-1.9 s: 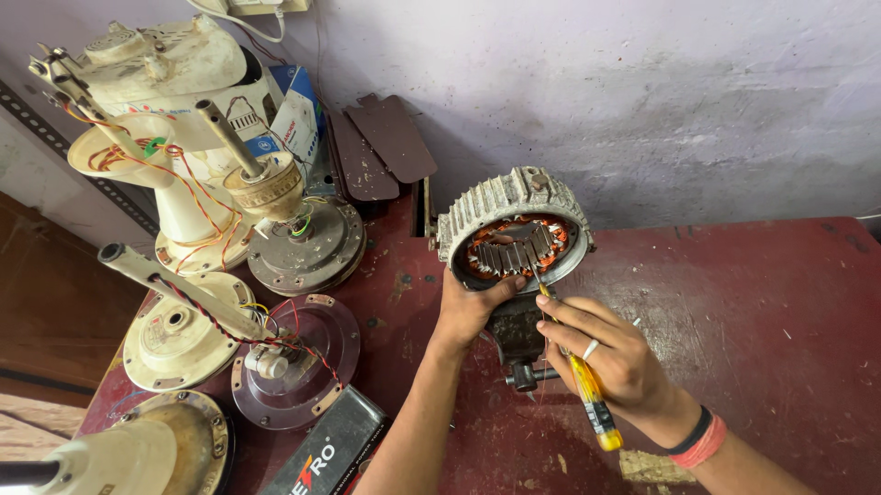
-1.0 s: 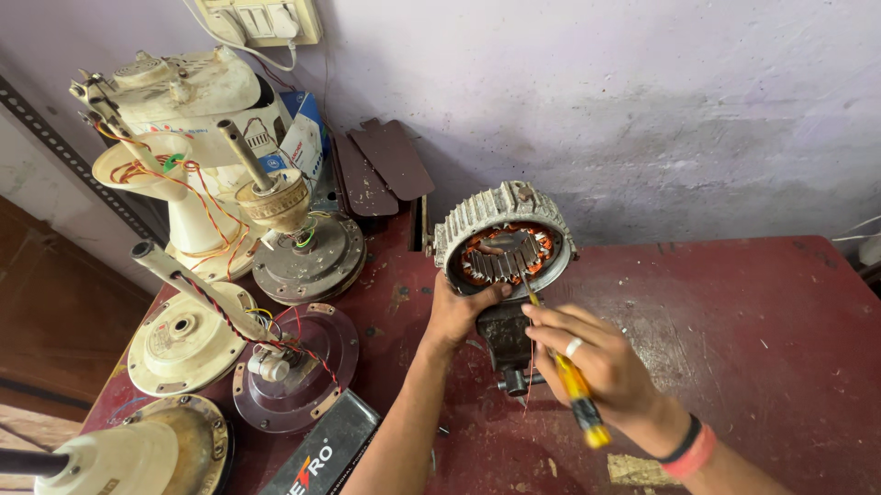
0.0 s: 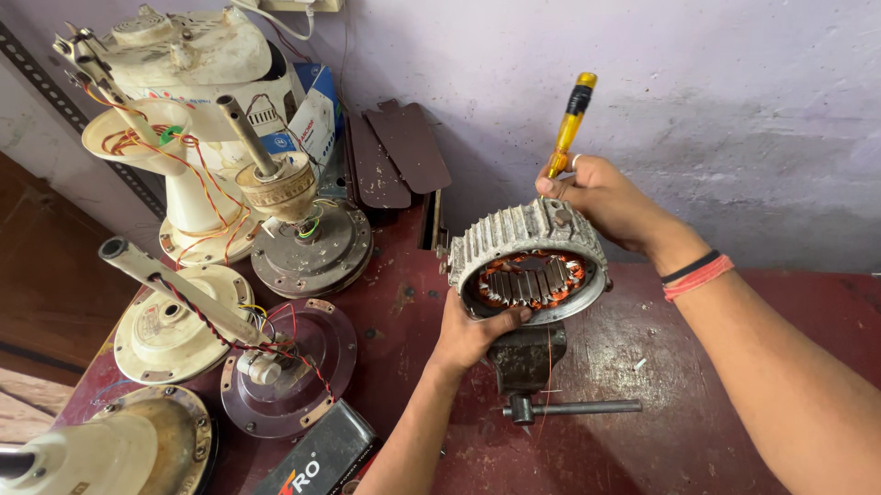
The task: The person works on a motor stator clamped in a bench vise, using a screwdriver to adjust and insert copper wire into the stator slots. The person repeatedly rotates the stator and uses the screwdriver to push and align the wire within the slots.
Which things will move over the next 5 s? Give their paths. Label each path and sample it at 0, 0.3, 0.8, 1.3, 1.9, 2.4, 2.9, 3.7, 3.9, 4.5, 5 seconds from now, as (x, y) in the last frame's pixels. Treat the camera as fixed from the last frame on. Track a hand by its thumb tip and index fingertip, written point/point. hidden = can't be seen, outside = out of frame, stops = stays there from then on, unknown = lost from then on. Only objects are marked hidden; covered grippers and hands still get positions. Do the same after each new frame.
yellow-handled screwdriver: (562, 148) (548, 153) (538, 158) (522, 197) (541, 150) (519, 156) (530, 189) (744, 280) (710, 418) (648, 469) (648, 469)
right hand: (540, 184)/(541, 193) (528, 190)/(533, 199) (519, 197)/(527, 204) (525, 217)/(525, 230) (529, 185)/(530, 193) (510, 192)/(516, 196) (531, 222)/(528, 232) (712, 288)/(704, 294) (692, 421)/(698, 435) (625, 340)/(664, 287) (536, 314)/(546, 261)

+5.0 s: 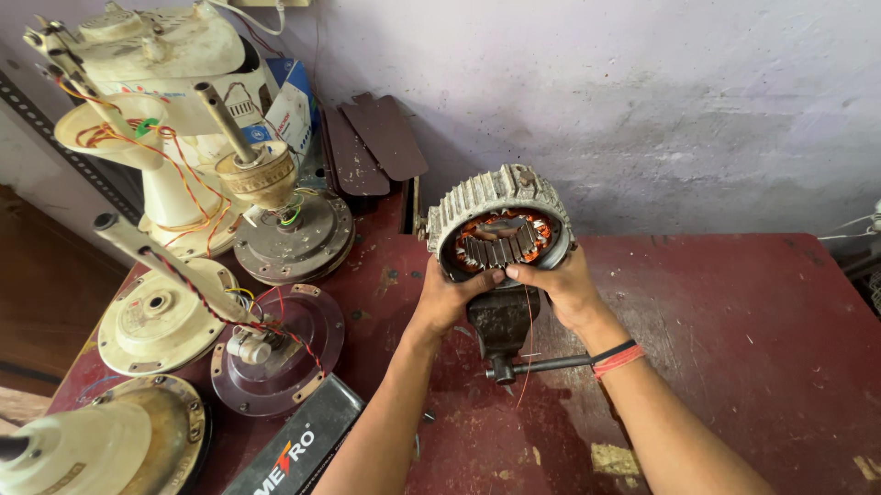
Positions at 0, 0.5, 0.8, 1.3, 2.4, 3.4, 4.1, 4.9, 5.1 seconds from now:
thin copper wire strand: (531, 337) (531, 337) (531, 337) (494, 453) (526, 372) (478, 389) (502, 413) (503, 345) (513, 358)
left hand: (502, 278)/(490, 245) (496, 281)/(495, 245) (502, 278)/(488, 243) (539, 309)/(510, 296) (494, 465)/(477, 439) (438, 462)/(450, 454) (531, 307)/(520, 302) (488, 407)/(479, 399) (525, 307)/(534, 304)

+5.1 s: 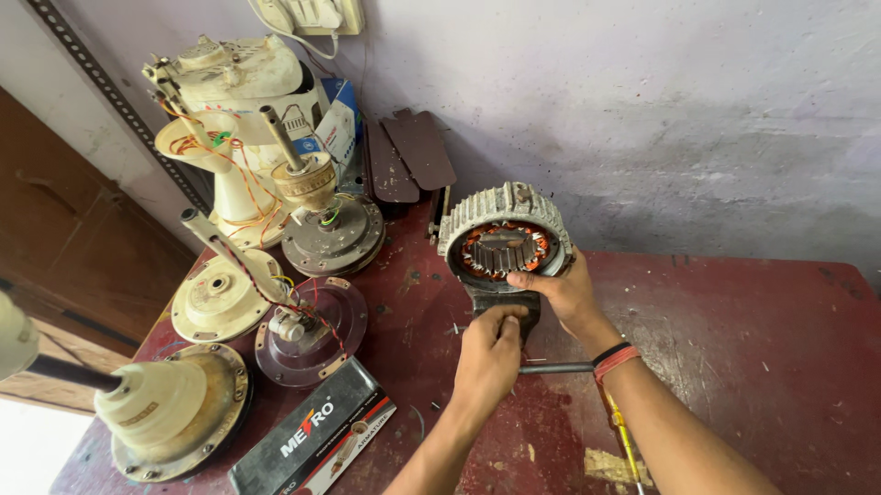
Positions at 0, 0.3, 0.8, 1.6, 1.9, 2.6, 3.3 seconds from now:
thin copper wire strand: (512, 364) (514, 372) (514, 368) (508, 401) (514, 392) (531, 323) (523, 293)
left hand: (510, 313)/(522, 312) (499, 430)/(512, 424) (466, 459)/(478, 429) (504, 320)/(522, 296) (503, 321)/(524, 299) (512, 317)/(522, 296) (494, 285)/(493, 290)
right hand: (509, 278)/(519, 241) (509, 281)/(521, 243) (510, 284)/(520, 244) (527, 398)/(523, 388) (503, 433)/(501, 426) (538, 342)/(534, 341) (522, 324)/(519, 321)

